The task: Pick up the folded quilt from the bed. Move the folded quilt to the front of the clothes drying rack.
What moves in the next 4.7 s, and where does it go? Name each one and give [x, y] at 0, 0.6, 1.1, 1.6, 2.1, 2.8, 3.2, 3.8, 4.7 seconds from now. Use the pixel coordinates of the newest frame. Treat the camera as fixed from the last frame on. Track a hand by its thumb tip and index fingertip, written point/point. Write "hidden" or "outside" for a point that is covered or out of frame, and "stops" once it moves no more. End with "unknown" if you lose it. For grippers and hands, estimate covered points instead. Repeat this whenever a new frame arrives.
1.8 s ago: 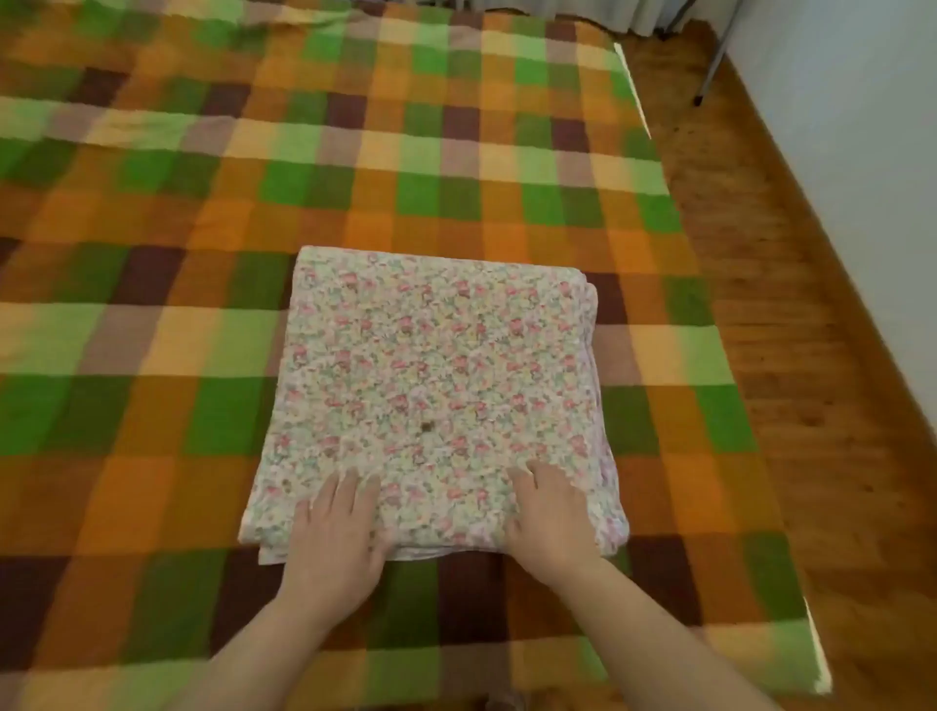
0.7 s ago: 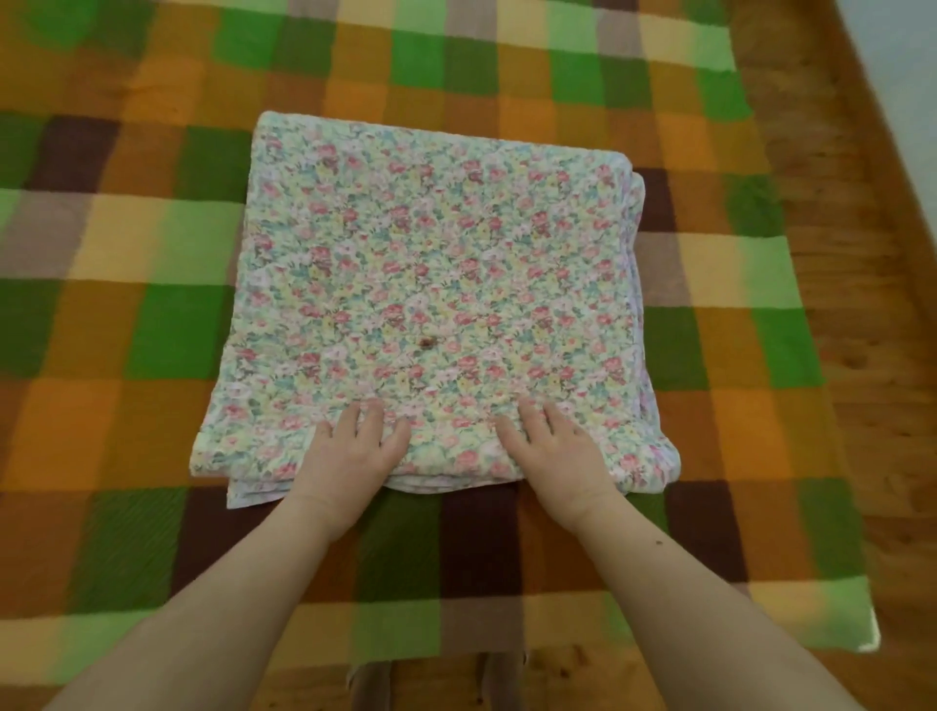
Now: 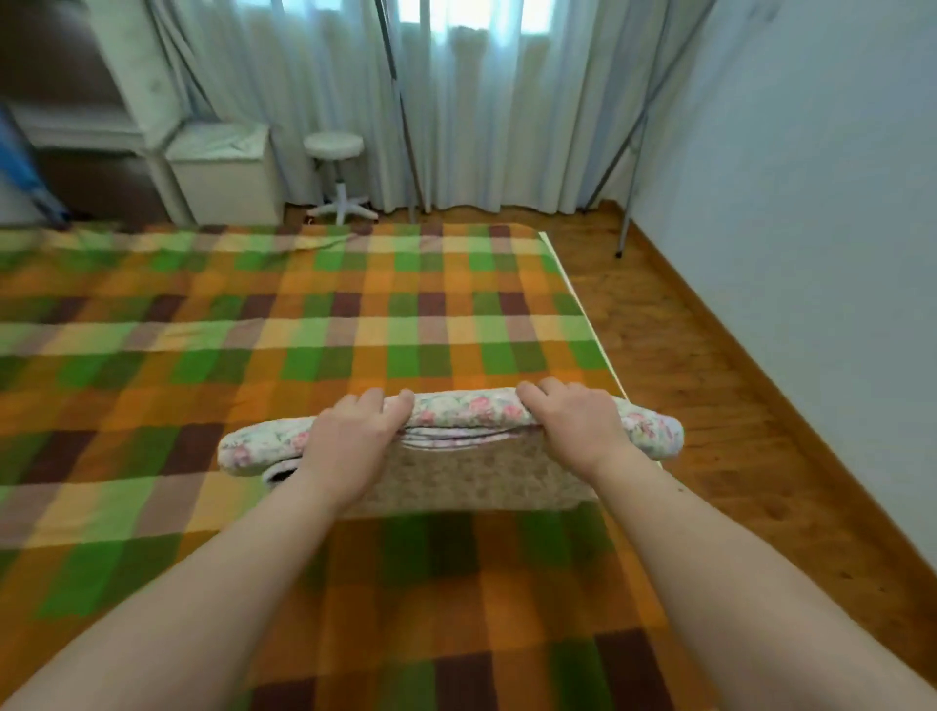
floral quilt: [457, 452] [648, 396] outside outside outside outside outside [882, 166] [727, 96]
left hand: [358, 450]/[386, 412] [512, 294]/[563, 243] outside outside outside outside outside [929, 37]/[932, 21] outside
right hand: [550, 413]/[524, 389] [934, 341]/[878, 314] outside unknown

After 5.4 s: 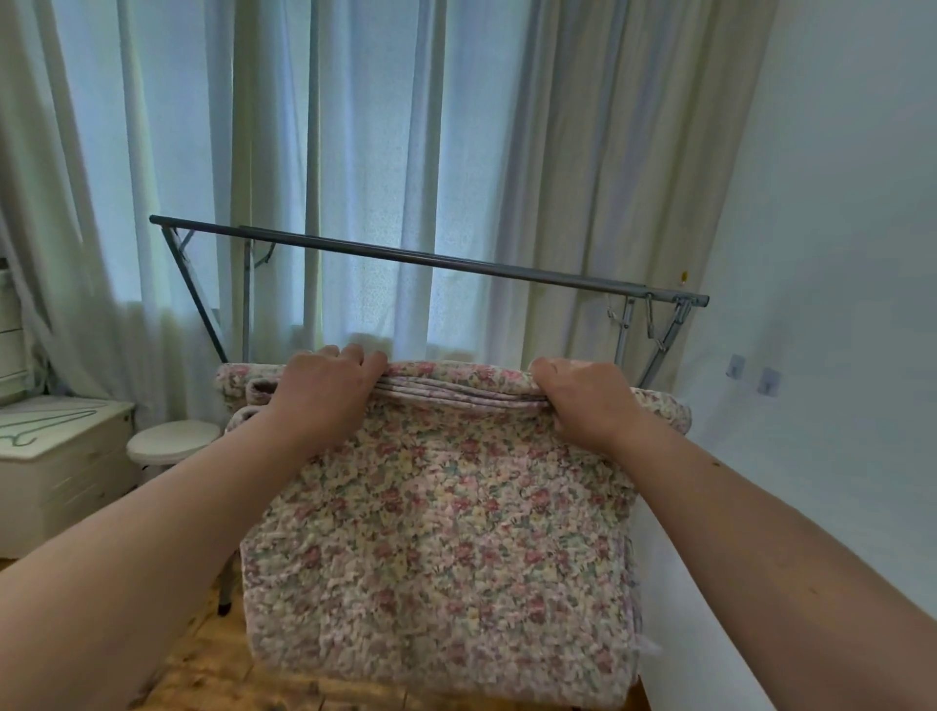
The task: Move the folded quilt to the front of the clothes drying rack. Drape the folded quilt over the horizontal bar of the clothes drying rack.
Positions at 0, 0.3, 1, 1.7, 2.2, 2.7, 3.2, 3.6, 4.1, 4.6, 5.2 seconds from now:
floral quilt: [445, 534] [429, 424] [436, 365] [438, 324] [428, 316] [427, 303] [435, 290] [455, 272] [458, 289] [447, 298] [448, 306]
left hand: [355, 380]/[372, 360] [362, 319]/[373, 307] [395, 284]/[400, 277] [410, 270]/[410, 258] [414, 275]/[405, 266] [425, 247]/[404, 239] [431, 221]/[408, 211] [444, 185]/[424, 180] [450, 228]/[430, 228] [449, 223]/[443, 224] [418, 270]/[404, 249]
right hand: [559, 396]/[544, 379] [515, 335]/[505, 318] [494, 298]/[489, 287] [486, 281]/[484, 267] [474, 279]/[483, 259] [470, 253]/[491, 244] [475, 226]/[500, 219] [498, 187]/[514, 182] [483, 226]/[490, 212] [451, 281]/[462, 256] [451, 279]/[462, 255]

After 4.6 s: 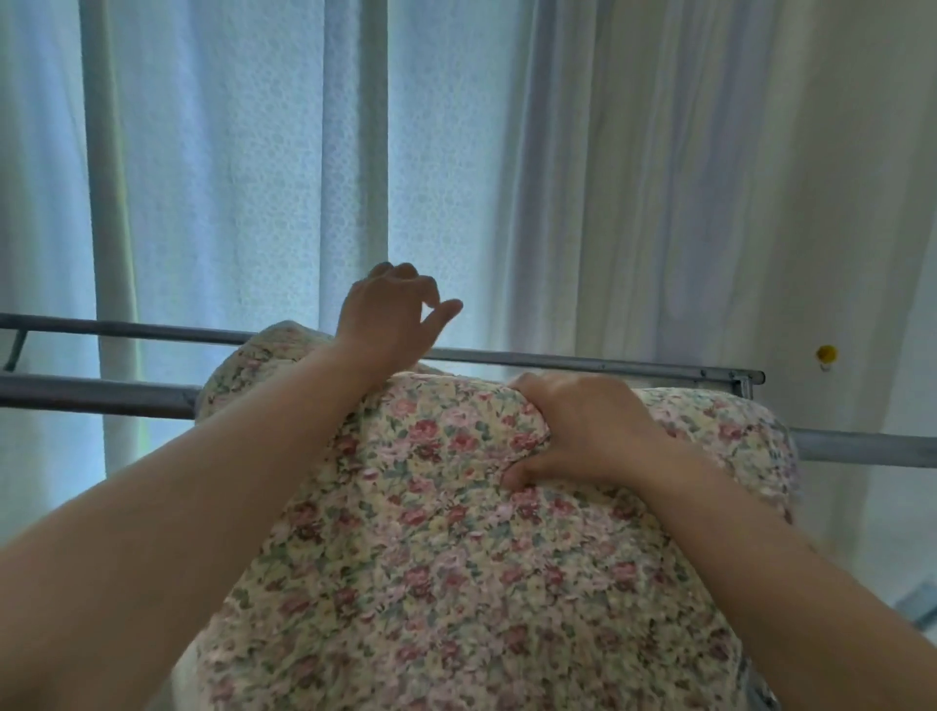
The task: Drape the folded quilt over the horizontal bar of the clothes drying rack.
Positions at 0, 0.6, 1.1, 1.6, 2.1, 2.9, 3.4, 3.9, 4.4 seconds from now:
floral quilt: [486, 542] [497, 583] [495, 599] [464, 548] [442, 569] [446, 588] [477, 546] [474, 557] [488, 590]
left hand: [458, 299]/[435, 301] [382, 466]/[327, 394] [251, 507]/[262, 509] [297, 271]/[280, 316] [276, 335]/[257, 362] [278, 325]/[255, 357] [255, 285]/[241, 314] [280, 319]/[253, 349] [268, 409]/[198, 416]
right hand: [494, 486]/[503, 392] [490, 477]/[501, 386] [492, 478]/[503, 384] [512, 392]/[542, 350] [565, 423]/[570, 402] [706, 546]/[743, 531] [725, 360]/[778, 338] [698, 373]/[695, 397] [710, 430]/[720, 410]

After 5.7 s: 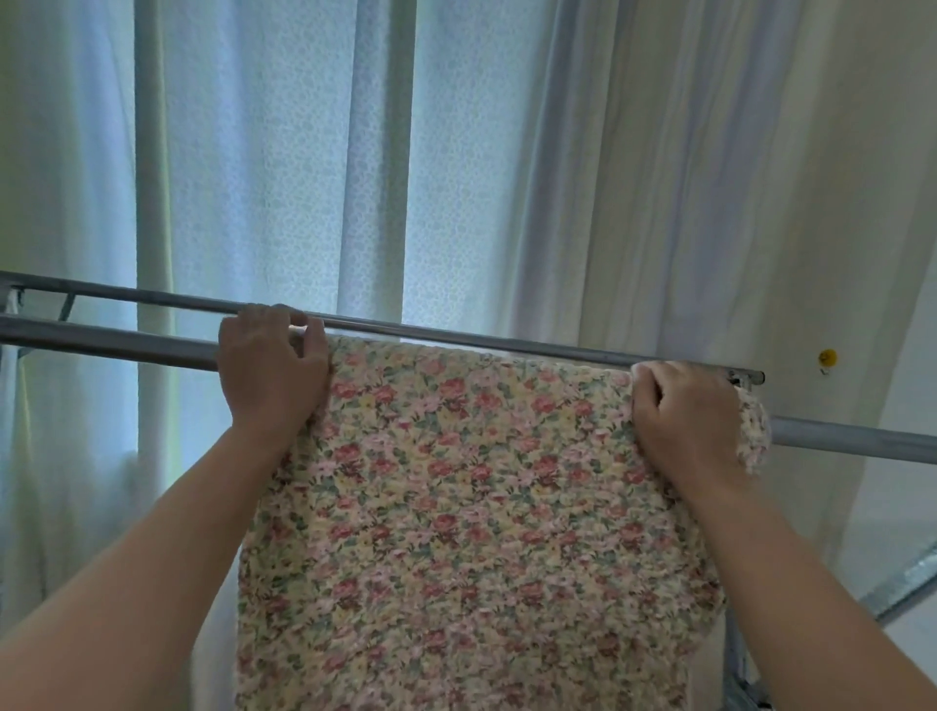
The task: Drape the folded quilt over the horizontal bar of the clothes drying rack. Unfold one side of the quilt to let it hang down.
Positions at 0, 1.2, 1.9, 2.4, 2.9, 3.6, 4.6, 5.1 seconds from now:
floral quilt: [483, 528] [493, 572] [507, 579] [505, 578] [500, 559] [501, 591] [485, 559] [485, 500]
left hand: [308, 319]/[297, 328] [327, 479]/[333, 489] [385, 515]/[381, 499] [404, 507]/[399, 521] [410, 605]/[402, 508] [477, 515]/[496, 457] [494, 479]/[485, 445] [487, 421]/[443, 456]
right hand: [647, 363]/[648, 394] [444, 493]/[459, 434] [428, 569]/[421, 534] [368, 631]/[431, 539] [471, 608]/[461, 539] [558, 542]/[575, 485] [743, 440]/[734, 374] [560, 312]/[587, 249]

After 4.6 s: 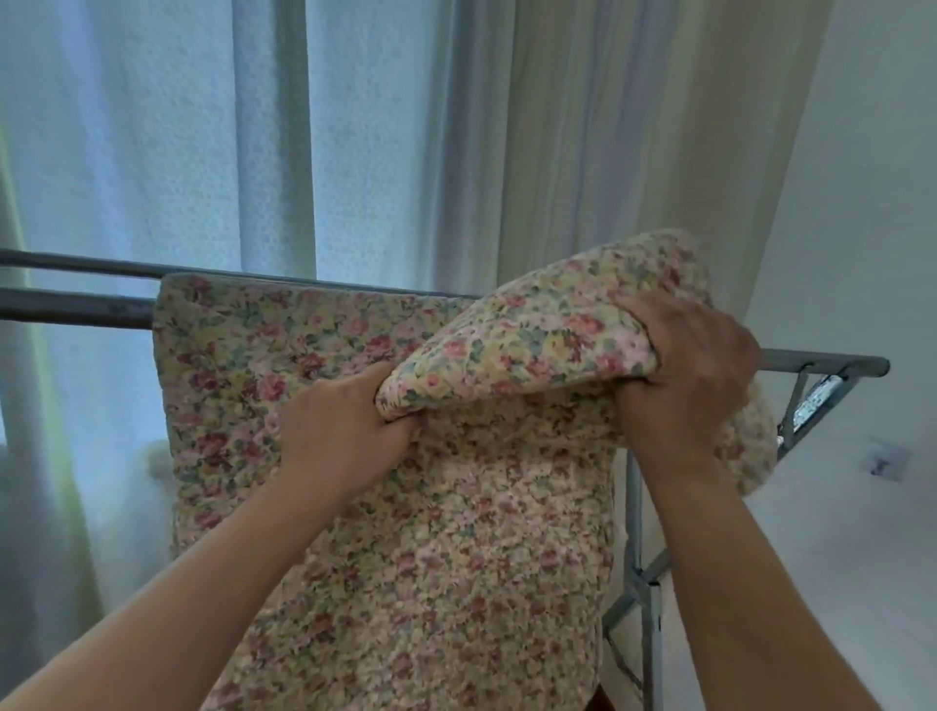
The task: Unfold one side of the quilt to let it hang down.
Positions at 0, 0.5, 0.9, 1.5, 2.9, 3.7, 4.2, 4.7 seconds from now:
floral quilt: [417, 476] [414, 430] [426, 425] [418, 435] [412, 474] [413, 468] [412, 484] [409, 491]
left hand: [421, 406]/[411, 378] [411, 349]/[370, 388] [384, 245]/[349, 295] [329, 290]/[280, 306] [260, 334]/[196, 359] [237, 353]/[203, 369] [247, 413]/[198, 420] [233, 416]/[210, 435]
right hand: [628, 350]/[621, 293] [476, 254]/[498, 191] [413, 269]/[407, 248] [440, 284]/[435, 257] [535, 357]/[565, 325] [586, 388]/[617, 358] [559, 455]/[587, 425] [569, 442]/[587, 427]

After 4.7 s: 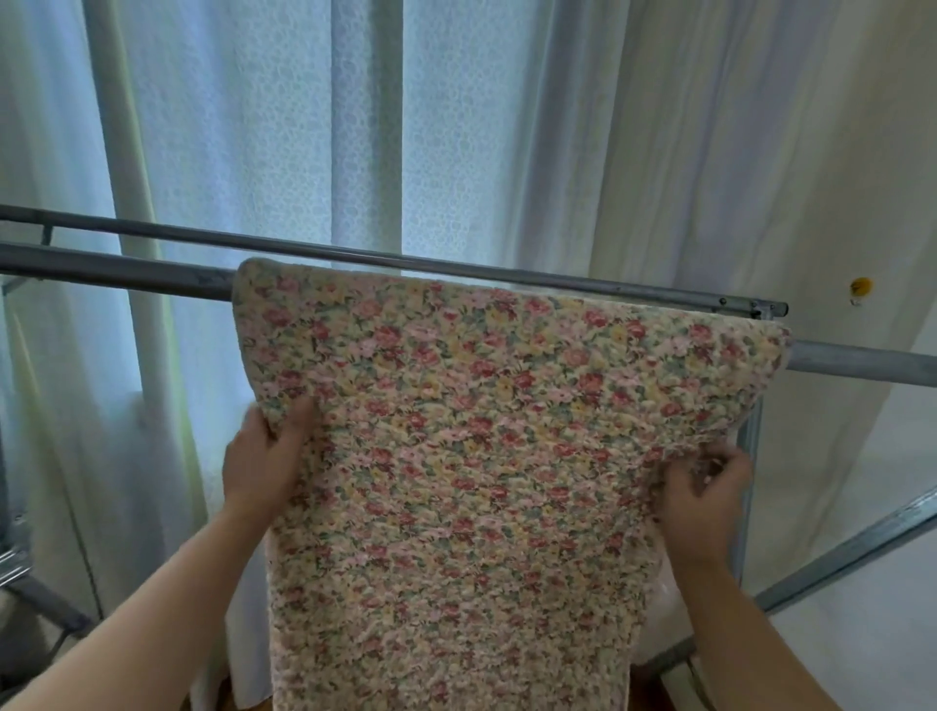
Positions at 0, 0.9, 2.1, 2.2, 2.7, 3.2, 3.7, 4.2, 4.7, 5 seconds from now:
floral quilt: [480, 491] [499, 497] [507, 500] [508, 504] [514, 507] [510, 509] [517, 515] [522, 511] [556, 506] [624, 517]
left hand: [307, 395]/[289, 409] [293, 386]/[294, 440] [293, 331]/[303, 387] [297, 346]/[307, 398] [314, 421]/[306, 475] [297, 296]/[311, 345] [313, 353]/[323, 403] [323, 343]/[333, 351] [375, 339]/[378, 358] [448, 346]/[444, 370]
right hand: [672, 457]/[698, 441] [707, 447]/[713, 454] [768, 391]/[754, 441] [763, 403]/[746, 444] [737, 459]/[721, 492] [767, 383]/[748, 405] [759, 416]/[741, 442] [744, 408]/[749, 395] [803, 412]/[793, 410] [878, 420]/[857, 422]

